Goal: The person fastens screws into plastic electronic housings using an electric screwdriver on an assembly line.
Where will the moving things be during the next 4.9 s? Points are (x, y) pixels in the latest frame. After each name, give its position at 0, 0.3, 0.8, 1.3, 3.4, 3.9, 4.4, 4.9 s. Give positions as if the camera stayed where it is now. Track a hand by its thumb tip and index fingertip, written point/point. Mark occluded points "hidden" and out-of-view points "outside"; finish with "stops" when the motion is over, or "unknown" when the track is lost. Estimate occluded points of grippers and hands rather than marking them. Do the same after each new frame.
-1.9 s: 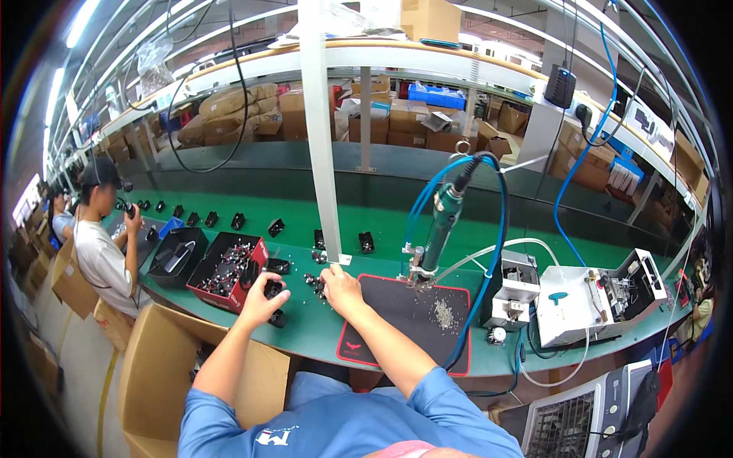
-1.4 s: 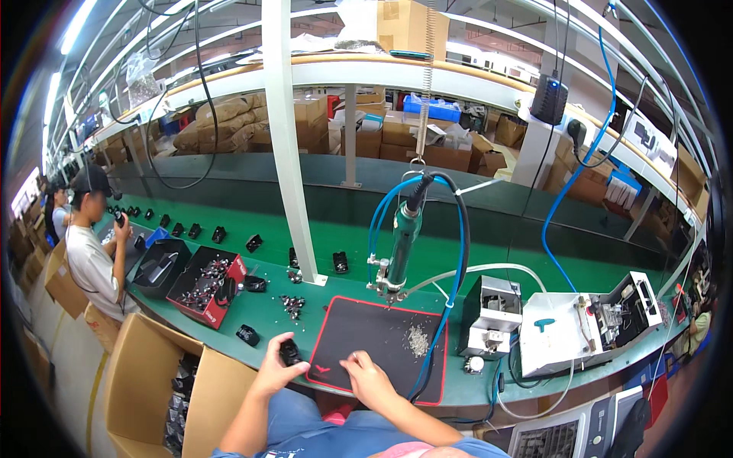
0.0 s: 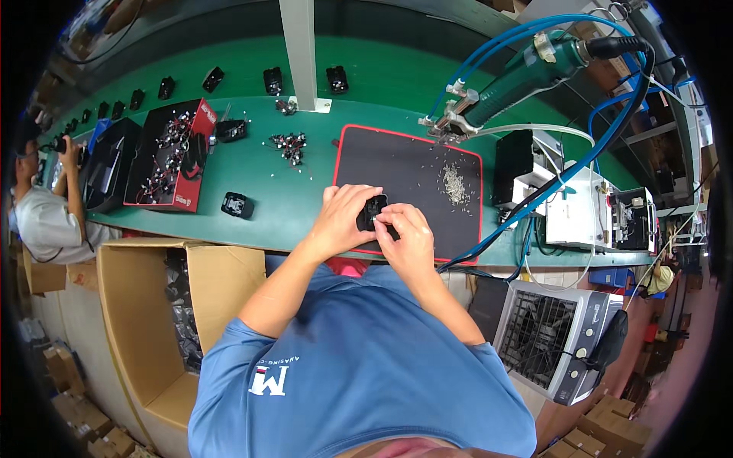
green electric screwdriver: (521, 78) (521, 78) (521, 78) (521, 78) (467, 178) (481, 173) (446, 167) (446, 166)
left hand: (374, 233)/(379, 189) (373, 241)/(379, 197) (372, 237)/(380, 194) (369, 237)/(381, 198) (381, 236)/(370, 218) (381, 235)/(372, 200) stops
right hand: (380, 223)/(383, 219) (381, 233)/(383, 229) (378, 232)/(378, 227) (373, 232)/(375, 225) (512, 219)/(433, 144) (546, 220)/(445, 127) (495, 205)/(413, 134) (489, 206)/(412, 137)

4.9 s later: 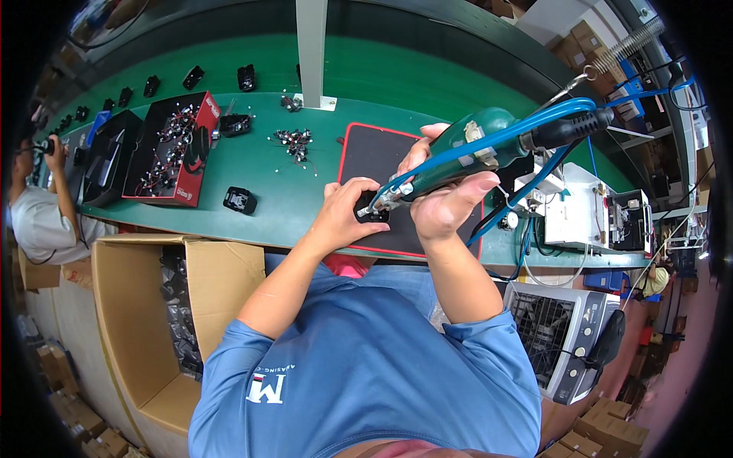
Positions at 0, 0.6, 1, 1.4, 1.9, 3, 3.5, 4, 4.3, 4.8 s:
green electric screwdriver: (460, 151) (452, 153) (464, 146) (515, 126) (502, 126) (453, 148) (534, 155) (500, 176) (503, 175) (543, 93)
black plastic housing: (370, 207) (370, 206) (369, 205) (371, 205) (371, 205) (369, 204) (374, 168) (383, 85) (374, 81) (355, 75)
left hand: (385, 231)/(376, 188) (384, 232)/(377, 186) (382, 231)/(378, 182) (382, 231)/(377, 183) (384, 231)/(377, 182) (383, 232)/(375, 179) (383, 191)/(387, 140) (385, 106)/(382, 71) (372, 99)/(369, 68) (239, 212)/(233, 177)
right hand: (501, 190)/(423, 126) (488, 189)/(415, 132) (508, 184)/(426, 123) (574, 180)/(465, 89) (562, 170)/(457, 92) (487, 188)/(413, 130) (593, 201)/(518, 125) (538, 205)/(494, 160) (538, 202)/(498, 152) (357, 178)/(355, 159)

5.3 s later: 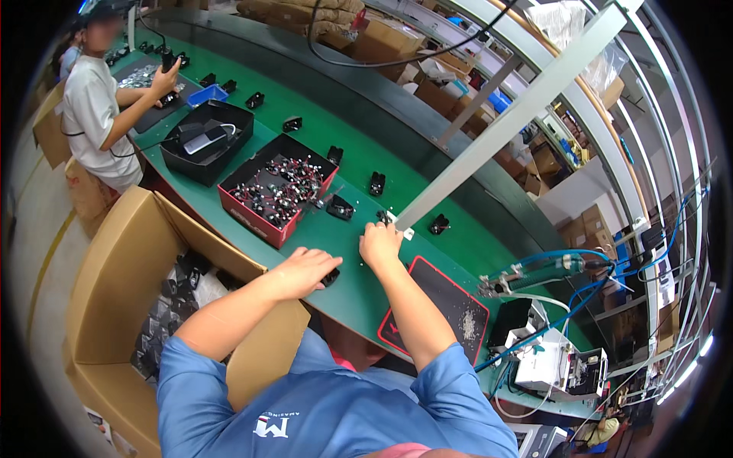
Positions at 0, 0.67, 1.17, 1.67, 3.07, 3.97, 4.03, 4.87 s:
green electric screwdriver: (544, 273) (544, 273) (544, 273) (544, 273) (537, 256) (491, 302) (492, 302) (516, 296)
black plastic housing: (329, 276) (325, 265) (358, 271) (413, 312) (414, 320) stops
small wired component: hidden (387, 214) (420, 332) (414, 333) (402, 330) hidden hidden hidden
left hand: (320, 288)/(339, 259) (330, 280)/(336, 251) (353, 297)/(357, 252) (398, 330)/(409, 294) (398, 341)/(414, 306) (401, 342)/(401, 326) (401, 342)/(401, 326) (401, 343)/(412, 311)
right hand: (364, 238)/(370, 231) (389, 223)/(391, 215) (418, 334)/(421, 325) (414, 335)/(421, 328) (537, 276)/(544, 264) (520, 328)/(478, 280) (519, 327)/(478, 280) (547, 326)/(500, 270)

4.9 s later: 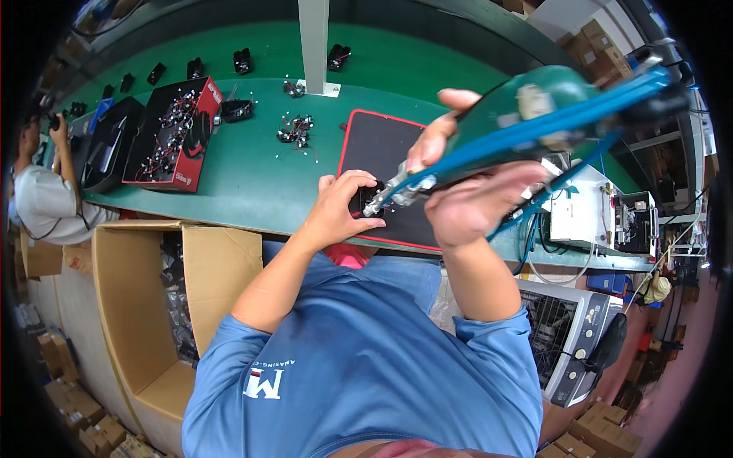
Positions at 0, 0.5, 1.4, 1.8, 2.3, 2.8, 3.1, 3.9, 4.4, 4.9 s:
green electric screwdriver: (504, 128) (454, 137) (542, 108) (497, 120) (455, 135) (466, 116) (568, 111) (544, 92) stops
black plastic housing: (365, 199) (365, 202) (370, 201) (367, 200) (365, 203) (368, 198) (383, 156) (366, 68) stops
left hand: (379, 226)/(373, 184) (380, 227)/(375, 186) (380, 226)/(376, 184) (380, 226)/(375, 183) (380, 228)/(375, 183) (378, 225)/(374, 179) (384, 177)/(391, 129) (196, 231)/(194, 209) (206, 296)/(180, 278) (205, 258)/(184, 251)
right hand: (556, 186)/(442, 91) (489, 184)/(405, 119) (597, 154)/(507, 66) (541, 169)/(447, 91) (478, 182)/(407, 121) (513, 161)/(428, 96) (558, 134)/(549, 83) (341, 177)/(340, 159) (315, 141)/(314, 119) (320, 140)/(318, 123)

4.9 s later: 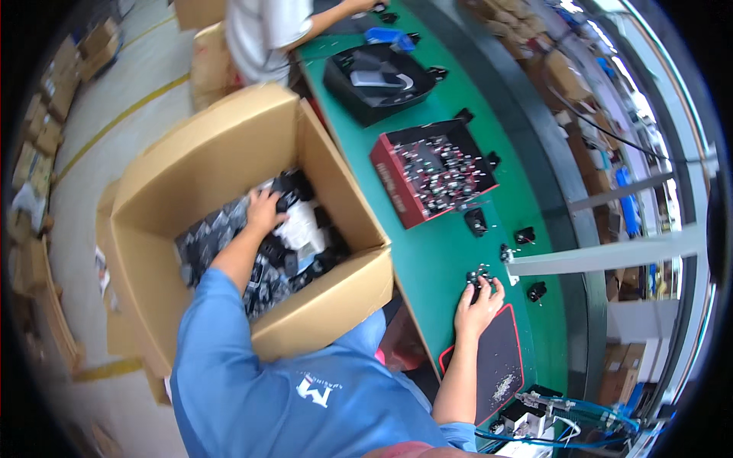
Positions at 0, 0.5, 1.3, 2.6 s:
handful of black plastic housings: (283, 202) (278, 195) (276, 204) (445, 241)
left hand: (284, 220)/(278, 193) (284, 217)/(278, 198) (275, 224)/(275, 201) (427, 263)/(452, 246)
right hand: (470, 287)/(481, 278) (458, 286)/(471, 278) (453, 283)/(464, 277) (485, 285)/(494, 280)

